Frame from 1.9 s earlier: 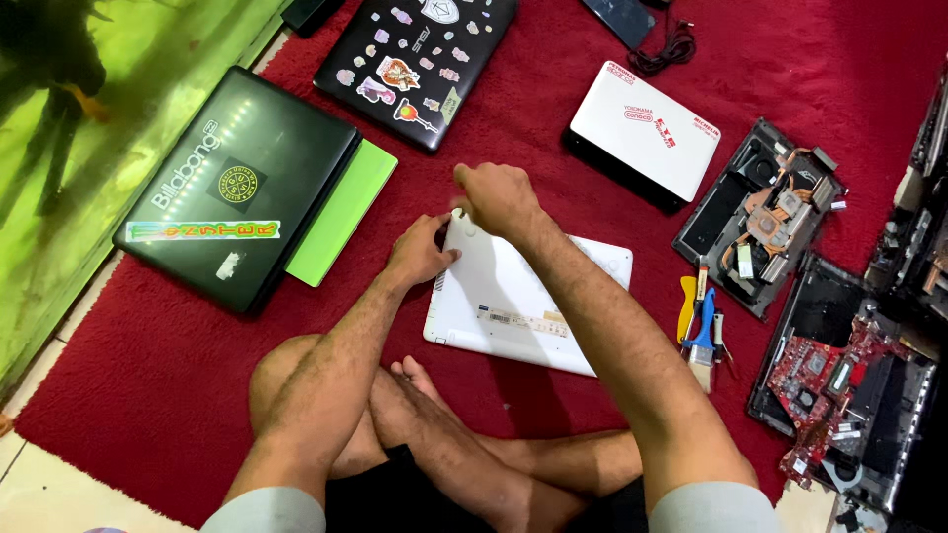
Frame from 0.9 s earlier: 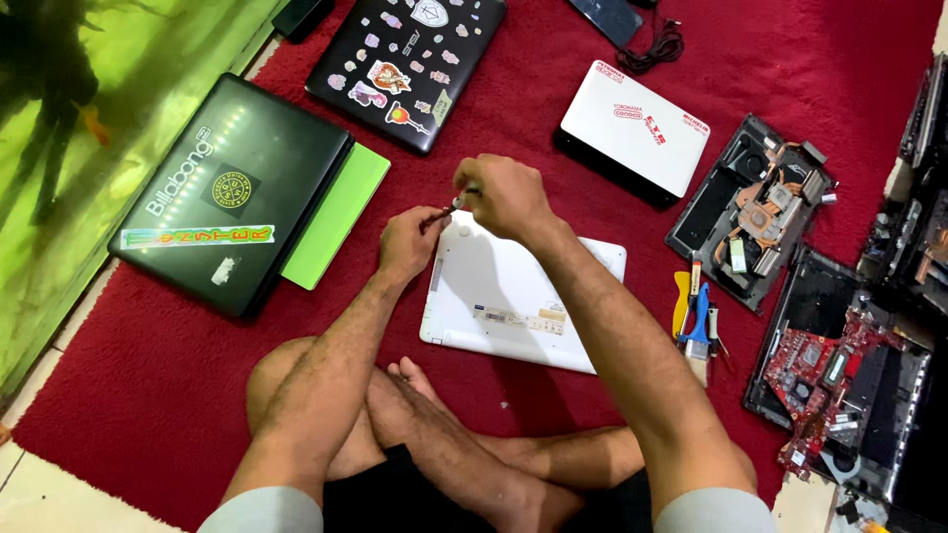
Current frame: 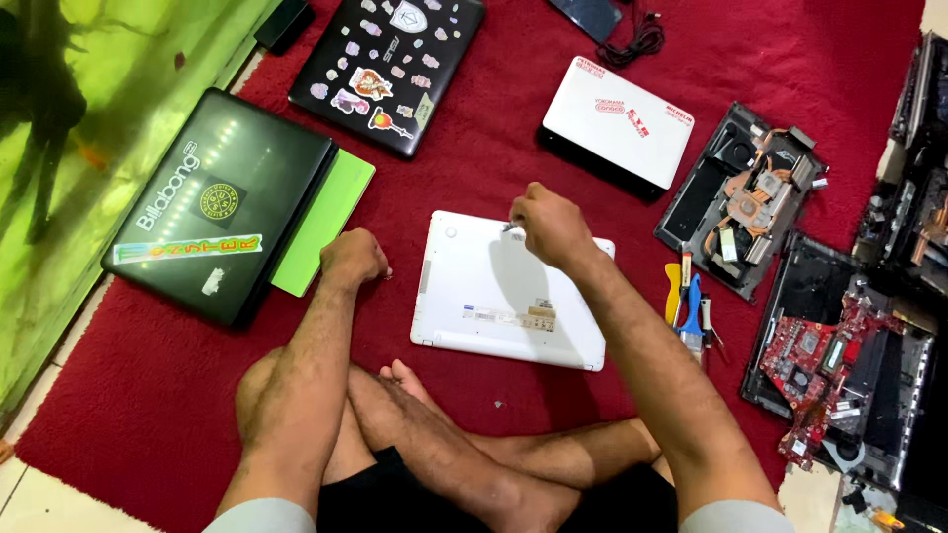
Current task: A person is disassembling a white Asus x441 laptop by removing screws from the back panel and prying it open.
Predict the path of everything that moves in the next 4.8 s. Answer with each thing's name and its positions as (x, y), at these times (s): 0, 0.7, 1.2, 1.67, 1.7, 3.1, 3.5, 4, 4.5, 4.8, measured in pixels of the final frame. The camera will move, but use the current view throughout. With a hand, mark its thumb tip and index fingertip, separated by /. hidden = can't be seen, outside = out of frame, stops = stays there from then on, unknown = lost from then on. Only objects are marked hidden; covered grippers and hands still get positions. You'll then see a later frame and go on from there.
black and silver precision screwdriver: (517, 222) (508, 223) (506, 221) (508, 220) (508, 220) (512, 219) (522, 219) (568, 229) stops
left hand: (386, 264)/(386, 264) (429, 242)/(426, 238) (478, 279)/(485, 268) (478, 289)/(483, 278) (478, 290)/(482, 279) (484, 250)/(491, 238) (506, 238)/(505, 226) (435, 235)/(438, 220) (377, 268)/(378, 267) (384, 273)/(383, 271)
right hand: (521, 218)/(518, 217) (512, 216)/(509, 207) (513, 226)/(504, 207) (510, 220)/(508, 206) (513, 226)/(504, 206) (514, 220)/(514, 200) (528, 217)/(526, 211) (574, 223)/(575, 222) stops

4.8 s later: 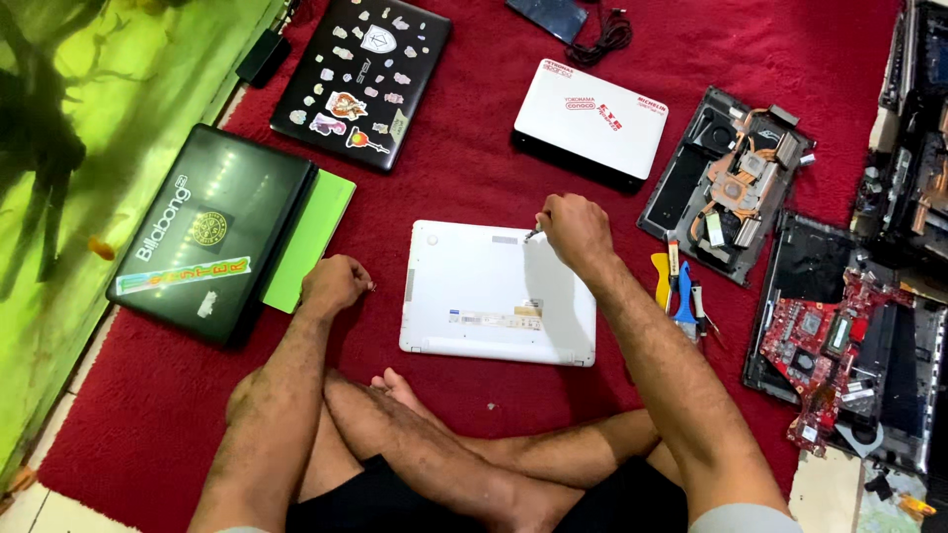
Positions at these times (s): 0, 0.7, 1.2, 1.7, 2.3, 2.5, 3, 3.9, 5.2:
black and silver precision screwdriver: (538, 230) (529, 232) (528, 232) (529, 230) (529, 231) (530, 230) (529, 234) (530, 232) (589, 244)
left hand: (368, 286)/(368, 284) (370, 283)/(369, 283) (383, 268)/(381, 267) (473, 260)/(473, 254) (529, 240)/(520, 235) (530, 242)/(523, 235) (530, 239)/(523, 239) (528, 244)/(522, 238) (510, 231)/(514, 229)
right hand: (540, 219)/(545, 219) (535, 230)/(532, 220) (532, 234)/(521, 207) (529, 230)/(519, 204) (528, 232)/(533, 206) (532, 234)/(529, 209) (536, 235)/(527, 215) (534, 229)/(522, 215) (593, 240)/(595, 235)

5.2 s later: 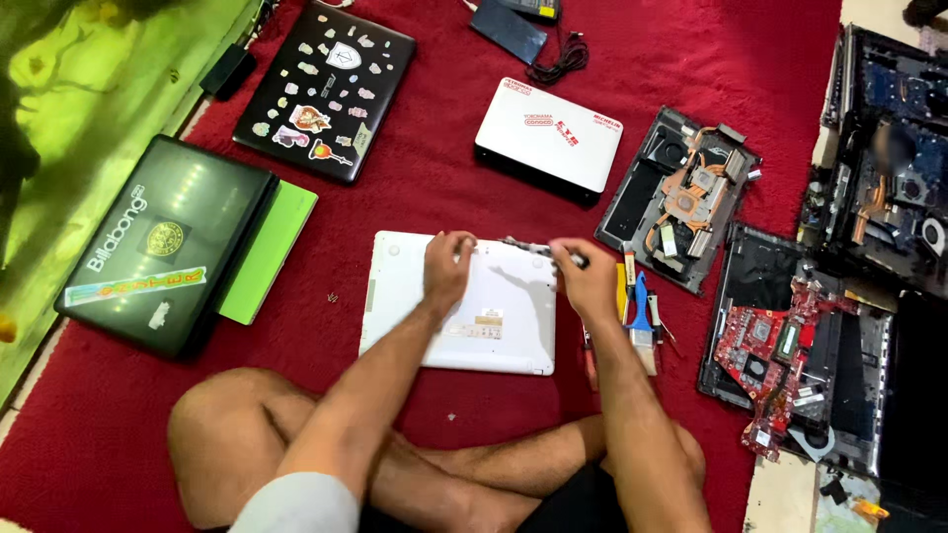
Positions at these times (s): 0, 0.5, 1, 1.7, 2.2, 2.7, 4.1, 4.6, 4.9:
black and silver precision screwdriver: (545, 250) (556, 304) (579, 257) (558, 246) (559, 245) (558, 245) (559, 244) (564, 243) (597, 243)
left hand: (472, 238)/(477, 236) (323, 283)/(325, 272) (330, 294)/(331, 287) (339, 302)/(334, 291) (335, 299)/(334, 289) (335, 296)/(332, 290) (351, 278)/(346, 278) (445, 263)/(445, 256) (530, 262)/(533, 255)
right hand: (549, 246)/(551, 241) (565, 303)/(563, 296) (583, 251)/(589, 252) (566, 244)/(574, 246) (572, 248)/(568, 238) (558, 245)/(561, 225) (562, 245)/(568, 228) (573, 243)/(571, 236) (595, 247)/(598, 238)

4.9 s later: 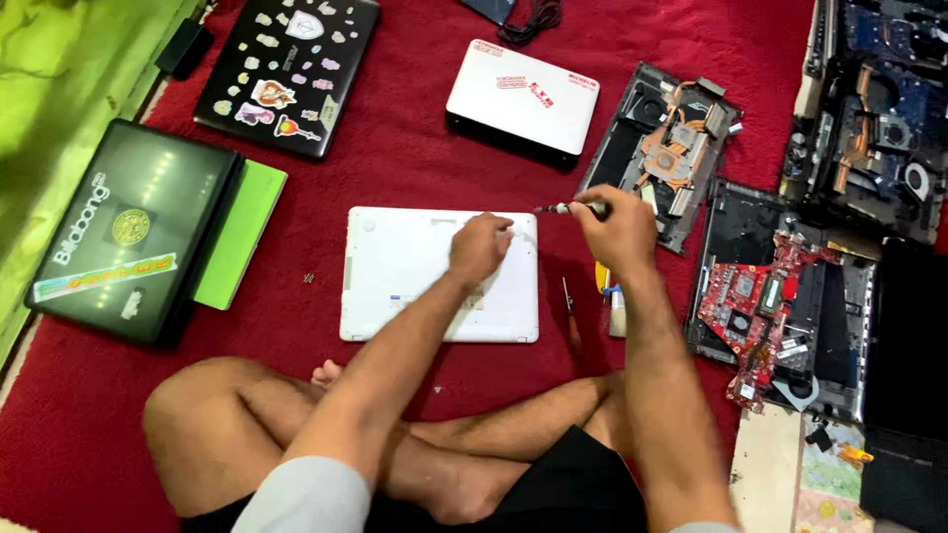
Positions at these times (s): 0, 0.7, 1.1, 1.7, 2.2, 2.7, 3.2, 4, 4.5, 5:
black and silver precision screwdriver: (572, 209) (566, 251) (559, 252) (545, 250) (539, 249) (540, 243) stops
left hand: (509, 234)/(512, 226) (536, 222)/(536, 220) (522, 219)/(521, 218) (523, 218)/(522, 216) (517, 225)/(526, 216) (516, 226)/(525, 217) (518, 224)/(525, 217) (527, 218)/(524, 213) stops
right hand: (570, 213)/(572, 204) (568, 250)/(571, 247) (562, 248)/(565, 246) (548, 242)/(564, 248) (544, 243)/(553, 241) (538, 246)/(544, 234) (539, 242)/(546, 237) (541, 238)/(548, 236) (540, 236)/(556, 239) (541, 255)/(531, 229)

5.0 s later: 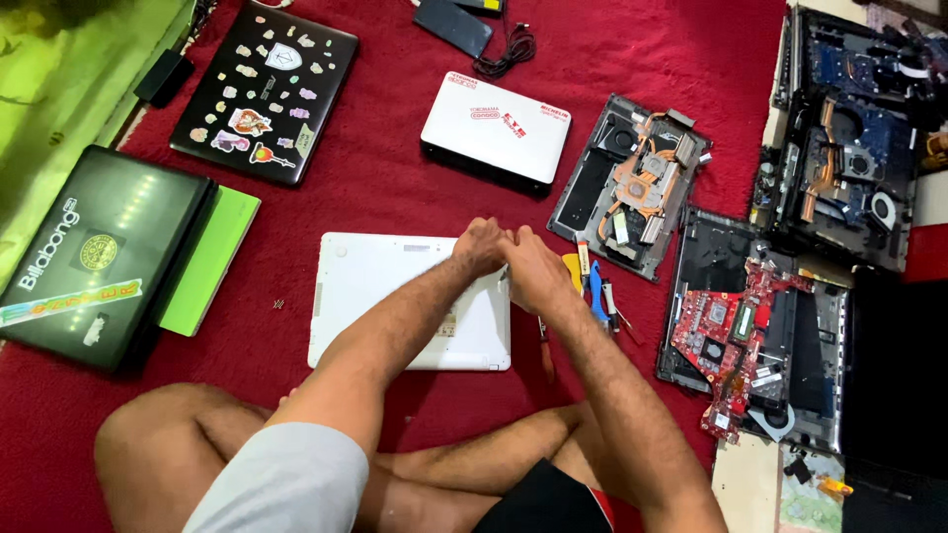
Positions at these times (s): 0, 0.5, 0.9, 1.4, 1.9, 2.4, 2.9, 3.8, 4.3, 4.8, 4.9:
black and silver precision screwdriver: (505, 271) (506, 267) hidden hidden hidden (511, 268) (506, 274) (514, 273) (533, 271) (540, 292) (528, 298)
left hand: (503, 244)/(500, 246) (505, 256)/(499, 246) (504, 243)/(501, 249) (506, 254)/(504, 243) (504, 226)/(489, 225) (283, 258)/(286, 250) (282, 299)/(283, 297) (468, 282)/(476, 271) (503, 282)/(504, 278) (456, 283)/(465, 267) (455, 294)/(463, 283)
right hand: (512, 283)/(502, 258) (504, 273)/(512, 239) (508, 273)/(501, 266) (500, 268)/(511, 257) (513, 272)/(510, 260) (515, 275)/(513, 257) (512, 273)/(518, 259) (517, 273)/(520, 258) (537, 277)/(534, 267) (542, 290)/(552, 282) (529, 303)/(538, 295)

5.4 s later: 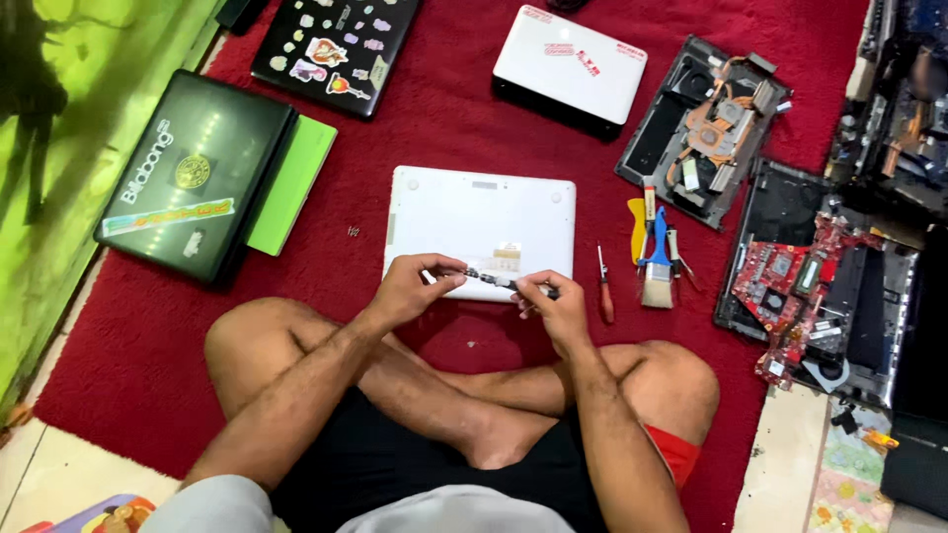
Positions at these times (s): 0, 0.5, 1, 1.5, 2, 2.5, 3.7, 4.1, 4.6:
black and silver precision screwdriver: (511, 283) (486, 284) (487, 275) (492, 276) (601, 258) (630, 249) (524, 268) (510, 296) (517, 293)
red-handled screwdriver: (604, 286) (604, 286) (604, 286) (604, 286) (607, 273) (611, 260) (619, 274) stops
left hand: (462, 278)/(465, 266) (469, 259)/(472, 256) (469, 249)/(470, 249) (469, 250)/(473, 251) (373, 179)/(380, 193) (347, 228)/(347, 222) (470, 254)/(473, 236) (486, 278)/(486, 271) (492, 279)/(493, 271)
right hand: (521, 280)/(525, 279) (486, 306)/(485, 287) (489, 299)/(489, 281) (491, 296)/(490, 281) (588, 272)/(595, 262) (610, 261)/(630, 249) (522, 291)/(523, 252) (497, 294)/(496, 282) (502, 290)/(503, 284)

